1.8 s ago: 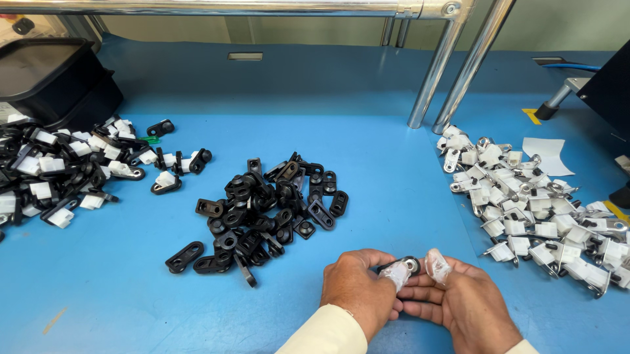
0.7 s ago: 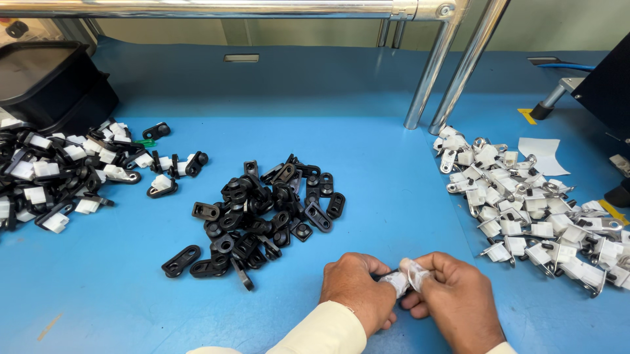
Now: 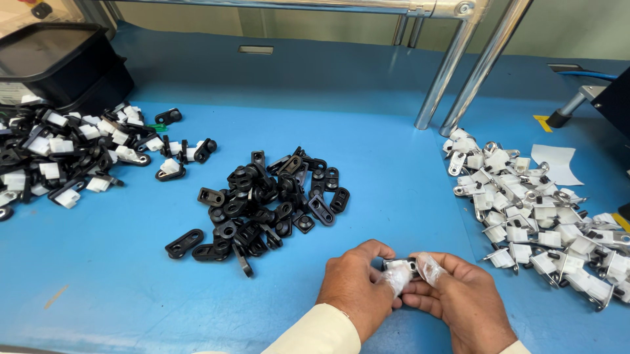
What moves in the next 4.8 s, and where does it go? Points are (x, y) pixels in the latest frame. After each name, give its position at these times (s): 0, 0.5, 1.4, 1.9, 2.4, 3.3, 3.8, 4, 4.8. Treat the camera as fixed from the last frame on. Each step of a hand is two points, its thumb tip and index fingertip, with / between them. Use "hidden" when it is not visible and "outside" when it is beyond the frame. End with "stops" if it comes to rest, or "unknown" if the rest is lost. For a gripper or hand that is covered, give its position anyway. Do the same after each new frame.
white switch with black rubber cover: (400, 267) (396, 258) (154, 166) hidden hidden hidden hidden hidden hidden
black oblong rubber cover: (340, 200) (340, 200) (340, 200) (340, 200) (340, 200) (387, 265) (391, 287) stops
left hand: (394, 285)/(390, 261) (391, 275)/(389, 245) (144, 184)/(137, 170) (99, 159)/(100, 140) (267, 188)/(275, 174) (383, 255)/(375, 270) (385, 273)/(385, 266) (389, 277)/(384, 274) (387, 282)/(382, 276)
right hand: (424, 258)/(410, 264) (416, 254)/(405, 257) (381, 263)/(377, 264) (376, 267)/(374, 267) (367, 234)/(363, 201) (502, 256)/(511, 242) (503, 272)/(507, 244) (497, 275)/(497, 258) (501, 277)/(502, 252)

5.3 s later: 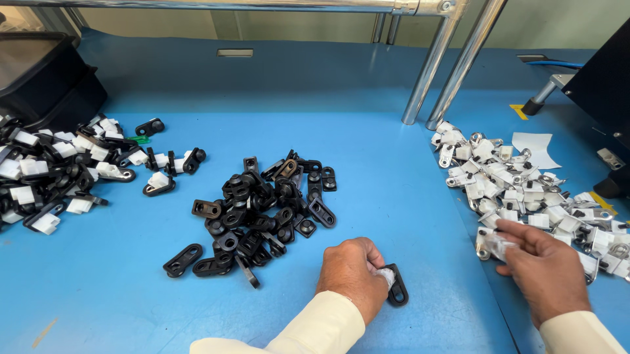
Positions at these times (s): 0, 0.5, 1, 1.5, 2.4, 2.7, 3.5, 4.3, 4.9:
black oblong rubber cover: (396, 285) (395, 284) (398, 284) (407, 286) (405, 289) (400, 287) (397, 282) (404, 279) (372, 265)
white switch with metal plate: (487, 243) (456, 255) (428, 262) (421, 269) (413, 272) (404, 279) (408, 272) (410, 269) (384, 264)
left hand: (389, 277)/(381, 272) (388, 277)/(378, 272) (386, 274)/(380, 278) (390, 277)/(382, 274) (388, 273)/(379, 278) (383, 276)/(378, 270) (390, 285)/(388, 266) (395, 290)/(383, 281) (372, 288)/(366, 246)
right hand: (503, 247)/(496, 225) (468, 267)/(462, 235) (437, 274)/(437, 247) (420, 279)/(428, 252) (416, 281)/(416, 254) (420, 292)/(404, 259) (421, 271)/(404, 259) (410, 261)/(400, 258) (405, 253)/(400, 256)

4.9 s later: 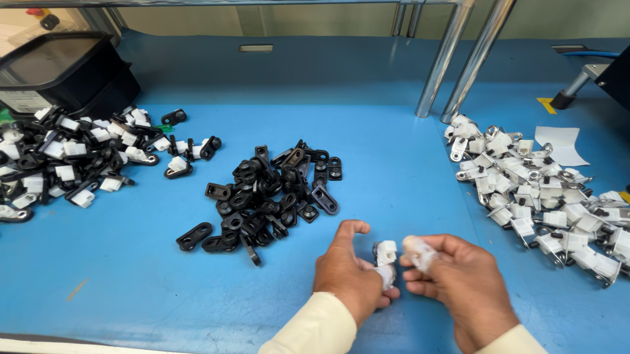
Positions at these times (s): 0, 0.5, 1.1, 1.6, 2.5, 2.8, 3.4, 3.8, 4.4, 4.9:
black oblong rubber cover: (379, 258) (385, 271) (362, 260) (363, 249) (374, 253) (377, 251) (382, 251) (394, 248) (401, 241) (403, 241)
white switch with metal plate: (386, 254) (388, 262) (361, 251) (362, 242) (371, 247) (374, 249) (380, 252) (390, 251) (397, 244) (399, 244)
left hand: (375, 278)/(373, 237) (380, 284)/(385, 250) (356, 269)/(357, 240) (362, 261)/(355, 234) (364, 269)/(359, 229) (372, 252)/(374, 241) (377, 251)/(379, 242) (382, 256)/(388, 250) (387, 243)/(391, 241) (386, 250)/(396, 247)
right hand: (413, 247)/(408, 250) (399, 260)/(395, 271) (396, 270)/(390, 262) (394, 255)/(379, 256) (399, 256)/(387, 255) (410, 236)/(397, 250) (415, 241)/(400, 249) (406, 252)/(399, 255) (413, 249)/(404, 248) (413, 243)/(403, 250)

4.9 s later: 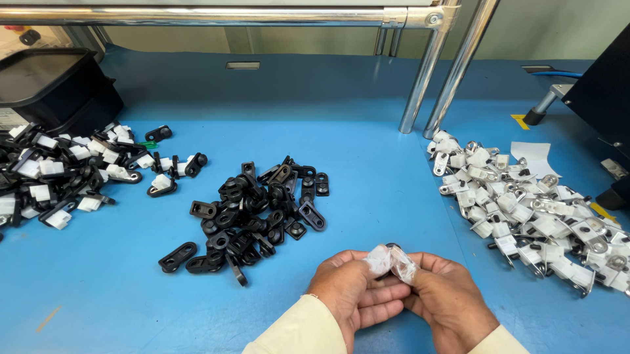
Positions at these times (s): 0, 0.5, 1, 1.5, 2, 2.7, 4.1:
black oblong rubber cover: (391, 255) (376, 251) (382, 261) (376, 263) (365, 257) (329, 244) hidden
white switch with metal plate: (387, 258) (375, 252) (380, 262) (376, 261) (363, 257) (330, 239) hidden
left hand: (374, 264)/(384, 261) (369, 256)/(373, 252) (377, 261)/(374, 259) (360, 261)/(375, 265) (365, 255)/(363, 253) (307, 263)/(322, 235) (204, 241)/(198, 229)
right hand: (400, 257)/(391, 263) (403, 248)/(388, 261) (403, 248)/(390, 259) (396, 248)/(388, 257) (390, 246)/(377, 251) (374, 243)/(361, 252) (379, 270)/(375, 268)

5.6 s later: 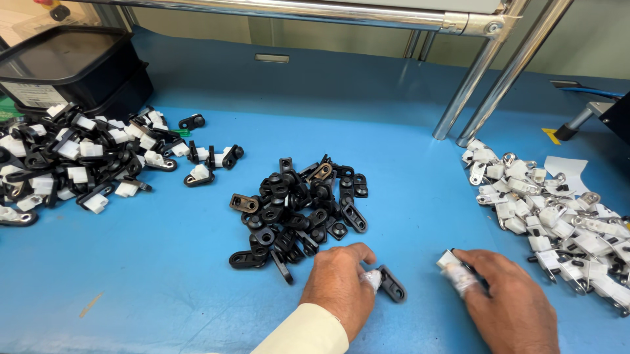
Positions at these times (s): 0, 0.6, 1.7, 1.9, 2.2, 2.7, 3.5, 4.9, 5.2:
black oblong rubber cover: (391, 284) (392, 285) (394, 285) (408, 288) (408, 292) (404, 291) (400, 279) (390, 269) (393, 274)
white switch with metal plate: (450, 262) (443, 253) (430, 262) (418, 270) (413, 276) (406, 286) (407, 269) stops
left hand: (374, 279)/(373, 267) (376, 281)/(374, 268) (377, 277)/(370, 279) (387, 280)/(382, 278) (387, 279)/(383, 281) (383, 281)/(381, 278) (384, 283)/(386, 265) (396, 288)/(373, 265) (400, 294)/(393, 266)
right hand: (459, 278)/(459, 251) (450, 264)/(443, 232) (440, 276)/(436, 242) (423, 286)/(421, 254) (412, 288)/(417, 259) (406, 298)/(398, 269) (418, 275)/(400, 255) (404, 257)/(396, 262) (405, 258)/(397, 261)

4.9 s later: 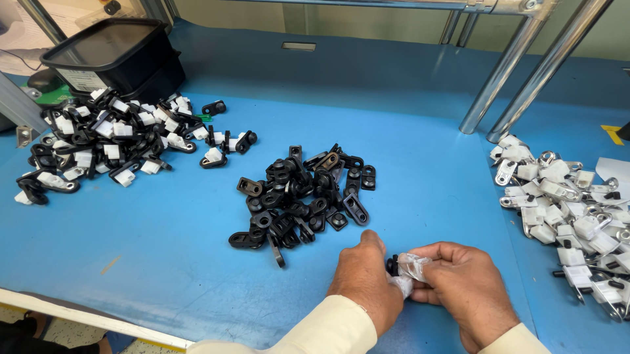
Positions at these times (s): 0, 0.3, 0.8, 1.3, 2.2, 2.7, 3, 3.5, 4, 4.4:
white switch with metal plate: (405, 264) (407, 268) (385, 254) (399, 266) (386, 257) (382, 253) (388, 257) (389, 264) (398, 267) (398, 266)
left hand: (401, 286)/(380, 260) (403, 294)/(400, 264) (374, 279)/(374, 247) (398, 287)/(393, 251) (375, 282)/(377, 247) (378, 274)/(374, 246) (380, 279)/(379, 249) (392, 280)/(373, 249) (386, 281)/(399, 254) (387, 271)/(394, 265)
right hand: (417, 257)/(408, 261) (417, 257)/(410, 260) (421, 247)/(410, 266) (411, 266)/(401, 274) (404, 273)/(393, 274) (411, 266)/(395, 272) (412, 280)/(402, 272) (415, 282)/(402, 278) (428, 256)/(412, 262) (419, 268)/(409, 272)

